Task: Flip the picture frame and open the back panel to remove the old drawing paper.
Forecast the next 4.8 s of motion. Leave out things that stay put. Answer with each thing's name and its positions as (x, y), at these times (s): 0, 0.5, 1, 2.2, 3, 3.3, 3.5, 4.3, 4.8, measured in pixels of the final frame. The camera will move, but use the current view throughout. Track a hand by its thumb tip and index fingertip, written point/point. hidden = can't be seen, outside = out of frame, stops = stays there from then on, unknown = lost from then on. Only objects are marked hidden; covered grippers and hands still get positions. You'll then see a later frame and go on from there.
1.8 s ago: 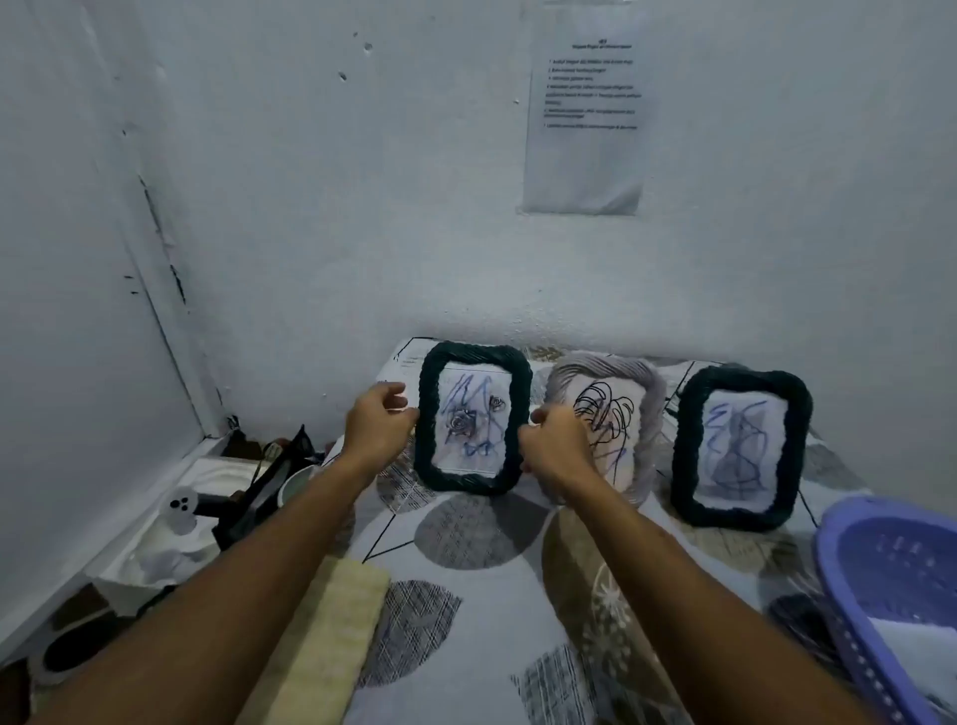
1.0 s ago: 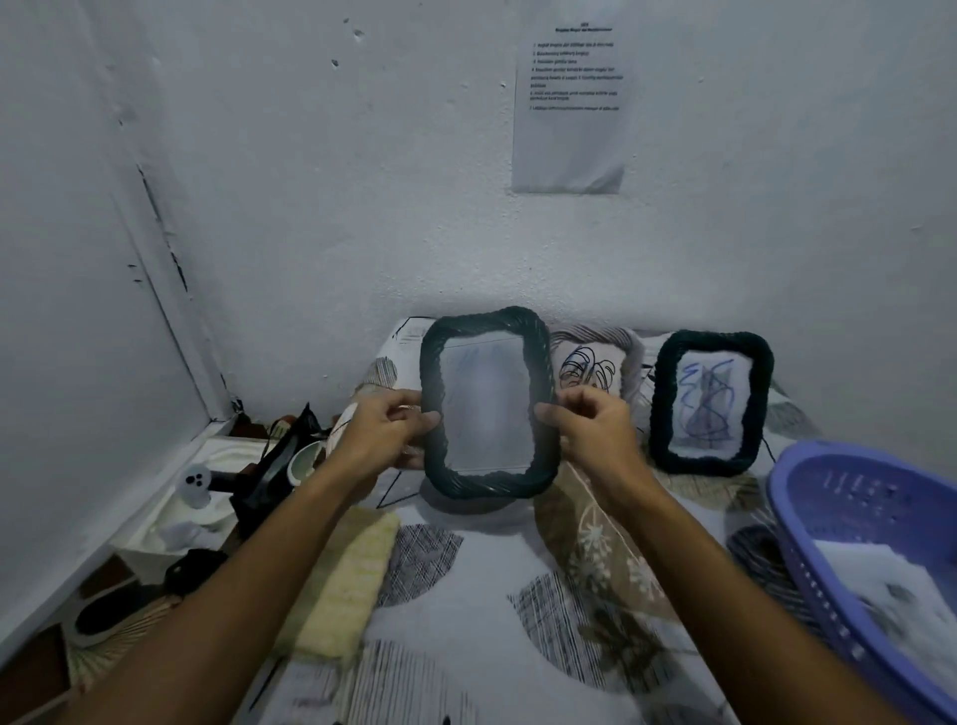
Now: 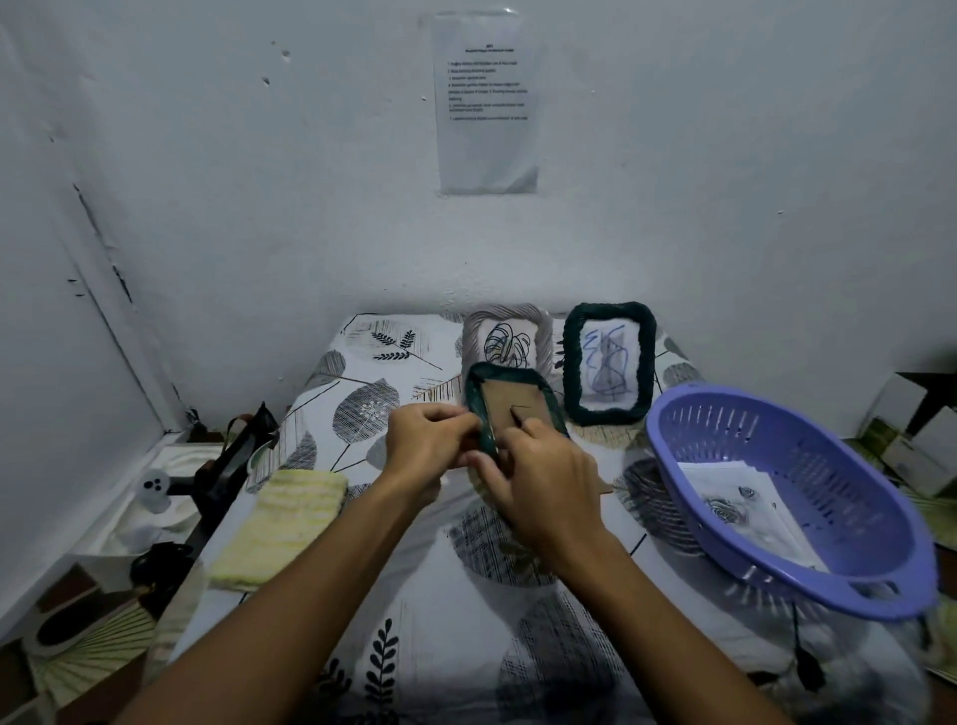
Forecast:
dark green picture frame: (516, 416) (510, 486) (507, 525) stops
brown cardboard back panel: (516, 408) (510, 481) (509, 521) (504, 527) stops
left hand: (477, 427)/(479, 425) (440, 473)/(444, 472) (444, 500)/(454, 505) (451, 484)/(450, 475) (473, 470)/(455, 471) (464, 471)/(454, 471) (463, 470)/(455, 469) (467, 587)/(443, 524) (458, 578)/(440, 527)
right hand: (473, 450)/(499, 455) (575, 469)/(565, 477) (570, 511)/(560, 521) (536, 479)/(551, 459) (526, 474)/(543, 468) (537, 475)/(545, 475) (538, 473)/(546, 475) (549, 579)/(569, 537) (557, 575)/(570, 535)

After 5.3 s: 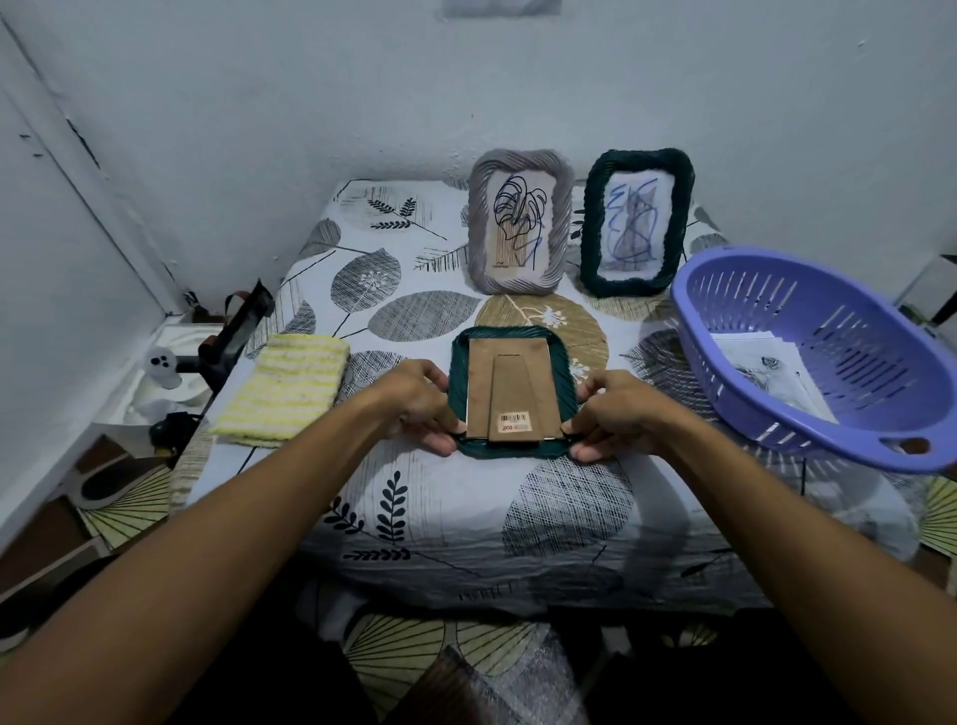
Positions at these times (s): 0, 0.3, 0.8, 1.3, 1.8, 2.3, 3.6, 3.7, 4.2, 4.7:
dark green picture frame: (513, 392) (513, 392) (512, 391) (512, 391) (513, 390) (514, 390) (516, 391) (515, 391) (520, 391) (480, 391)
brown cardboard back panel: (513, 389) (512, 388) (507, 387) (511, 387) (511, 385) (512, 384) (554, 358) (557, 358) (573, 341) (597, 365)
left hand: (455, 433)/(447, 393) (455, 432)/(445, 393) (451, 388)/(441, 377) (460, 396)/(443, 378) (466, 394)/(445, 377) (466, 395)/(445, 378) (474, 391)/(451, 386) (473, 391)/(450, 386) (464, 387)/(454, 384) (424, 390)/(415, 382)
right hand: (574, 430)/(581, 402) (565, 427)/(580, 404) (488, 367)/(517, 355) (480, 385)/(514, 353) (482, 383)/(512, 358) (485, 372)/(514, 356) (559, 319)/(554, 327) (561, 318)/(556, 328) (582, 308)/(574, 322) (579, 345)/(594, 346)

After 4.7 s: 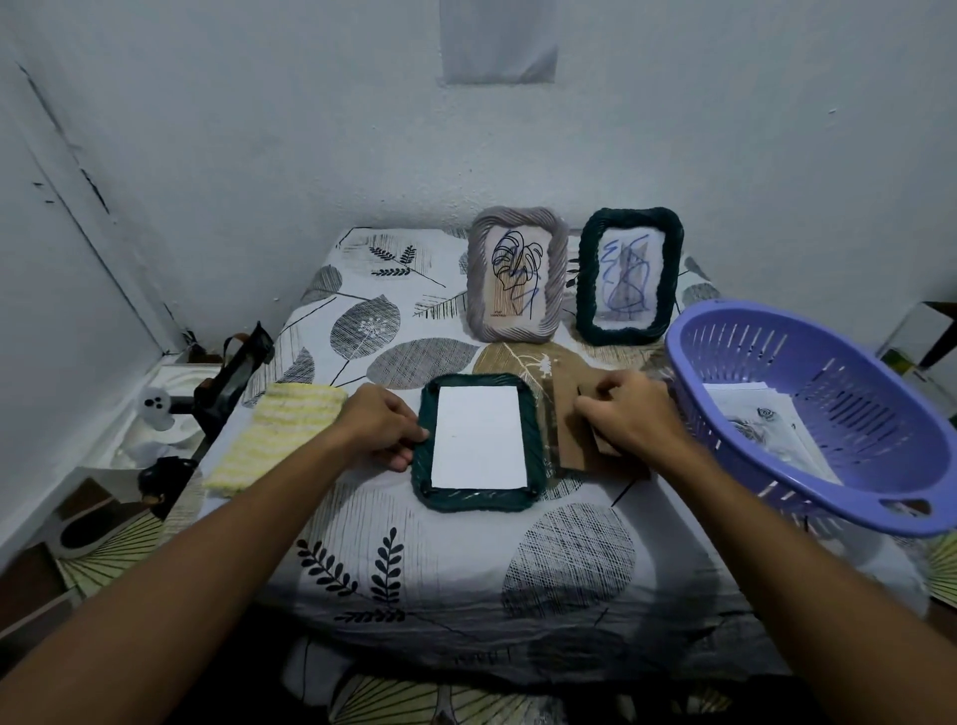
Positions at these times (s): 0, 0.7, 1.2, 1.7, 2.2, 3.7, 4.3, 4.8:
brown cardboard back panel: (595, 419) (576, 436) (586, 445) stops
old drawing paper: (478, 437) (478, 437) (453, 430) (454, 431) (458, 430) (505, 408) (530, 395) (553, 398)
left hand: (422, 440)/(413, 432) (414, 439)/(403, 433) (428, 416)/(417, 418) (427, 419)/(419, 427) (441, 438)/(428, 435) (432, 410)/(433, 412) (487, 404)/(484, 394) (506, 403)/(500, 390)
right hand: (576, 397)/(592, 397) (552, 417)/(580, 414) (520, 418)/(522, 426) (515, 421)/(517, 425) (492, 432)/(517, 427) (533, 409)/(541, 410) (550, 400)/(563, 404) (637, 343)/(638, 331)

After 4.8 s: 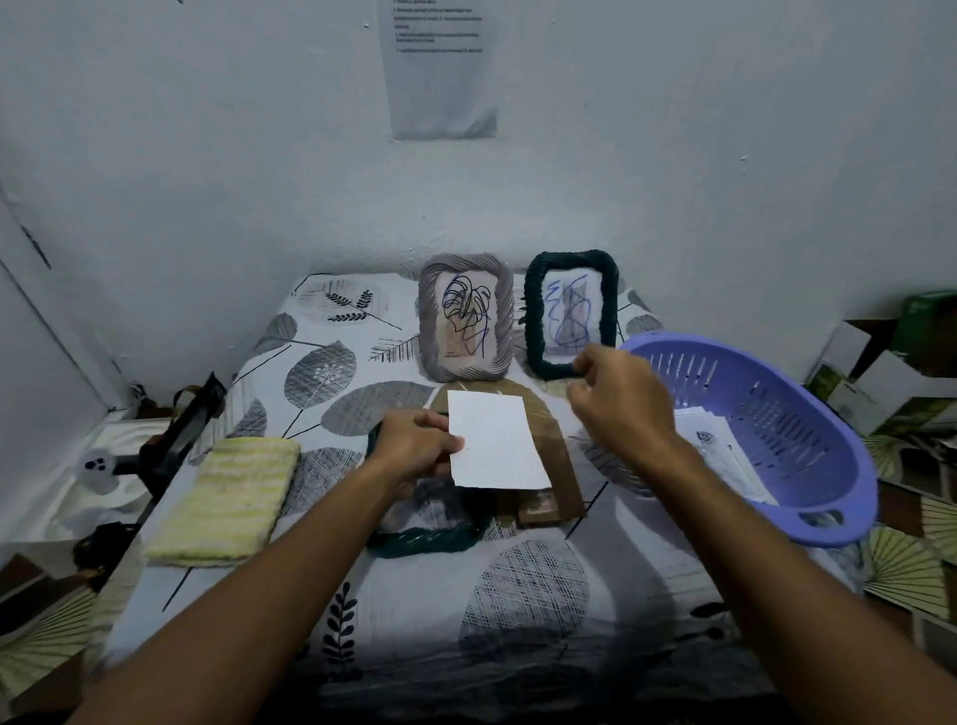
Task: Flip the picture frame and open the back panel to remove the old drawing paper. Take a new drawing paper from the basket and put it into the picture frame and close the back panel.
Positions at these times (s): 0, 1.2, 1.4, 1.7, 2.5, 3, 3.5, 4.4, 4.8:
old drawing paper: (495, 439) (667, 455) (666, 459) (665, 460) (596, 452) stops
new drawing paper with gray flower sketch: (721, 453) (721, 453) (721, 453) (721, 453) (721, 453) (692, 454) (692, 457) (696, 436) (709, 398)
purple plastic basket: (752, 435) (741, 430) (733, 433) stops
left hand: (458, 444)/(453, 431) (611, 442)/(605, 440) (603, 436)/(602, 440) (602, 445)/(599, 441) (603, 446)/(595, 439) (624, 398)/(613, 399) (629, 402)/(612, 405) stops
right hand: (577, 379)/(577, 367) (634, 416)/(637, 393) (621, 428)/(636, 411) (617, 431)/(628, 410) (604, 423)/(623, 414) (712, 431)/(733, 429) (676, 460)/(719, 434) (732, 427)/(749, 425) (744, 388)/(752, 388)

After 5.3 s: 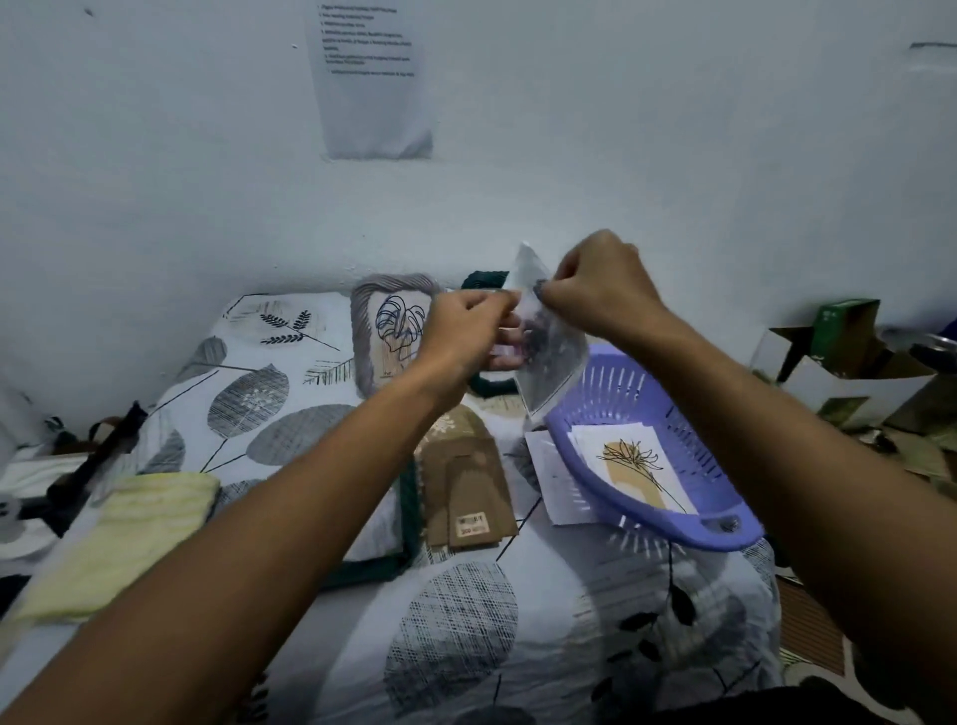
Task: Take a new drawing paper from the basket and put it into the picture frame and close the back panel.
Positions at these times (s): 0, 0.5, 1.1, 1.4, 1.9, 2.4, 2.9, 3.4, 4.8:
new drawing paper with gray flower sketch: (541, 336) (354, 394) (344, 461) (355, 481) (349, 500) stops
left hand: (514, 293)/(523, 310) (344, 382)/(347, 367) (324, 434)/(335, 423) (329, 476)/(327, 450) (321, 500)/(303, 469) (321, 504)/(311, 484) (338, 503)/(333, 471) (328, 559)/(336, 489) (335, 549)/(339, 486)
right hand: (548, 287)/(559, 298) (346, 371)/(374, 360) (384, 449)/(388, 446) (398, 462)/(403, 463) (392, 474)/(396, 483) (385, 482)/(400, 481) (398, 474)/(399, 462) (372, 545)/(392, 487) (443, 448)/(448, 446)

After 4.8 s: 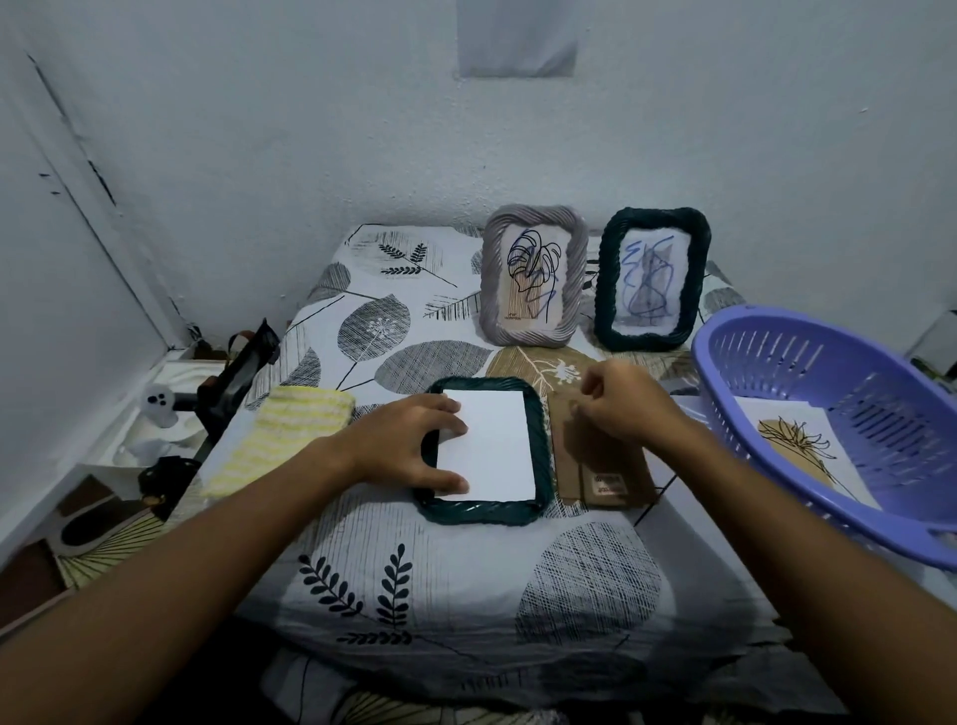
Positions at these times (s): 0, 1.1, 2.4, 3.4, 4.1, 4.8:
brown cardboard back panel: (600, 448) (599, 410) (481, 442) stops
left hand: (471, 485)/(468, 423) (470, 479)/(469, 420) (420, 436)/(429, 420) (422, 439)/(428, 422) (422, 441)/(427, 426) (446, 442)/(451, 399)
right hand: (578, 400)/(581, 399) (570, 383)/(581, 388) (451, 410)/(480, 415) (445, 416)/(477, 427) (451, 421)/(484, 418) (530, 391)/(518, 373)

